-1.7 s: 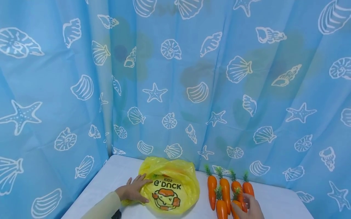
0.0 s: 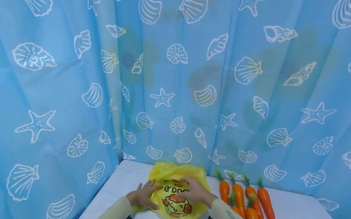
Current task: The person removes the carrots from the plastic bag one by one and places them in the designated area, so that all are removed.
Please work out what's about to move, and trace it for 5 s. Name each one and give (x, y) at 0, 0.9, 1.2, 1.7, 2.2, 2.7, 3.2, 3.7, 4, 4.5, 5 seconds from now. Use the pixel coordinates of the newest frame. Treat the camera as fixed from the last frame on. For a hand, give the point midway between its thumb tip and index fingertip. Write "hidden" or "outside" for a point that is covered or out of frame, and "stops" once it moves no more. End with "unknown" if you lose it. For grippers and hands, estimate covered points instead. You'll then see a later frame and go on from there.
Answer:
orange toy carrot with green leaves: hidden (179, 177) (178, 177) (180, 184) (180, 189) (179, 191) (179, 190) (174, 182) (175, 183) (179, 187) (197, 196)
right hand: (180, 184) (177, 173) (176, 173) (179, 183) (179, 189) (182, 189) (179, 188) (173, 177) (174, 179) (177, 182) (194, 190)

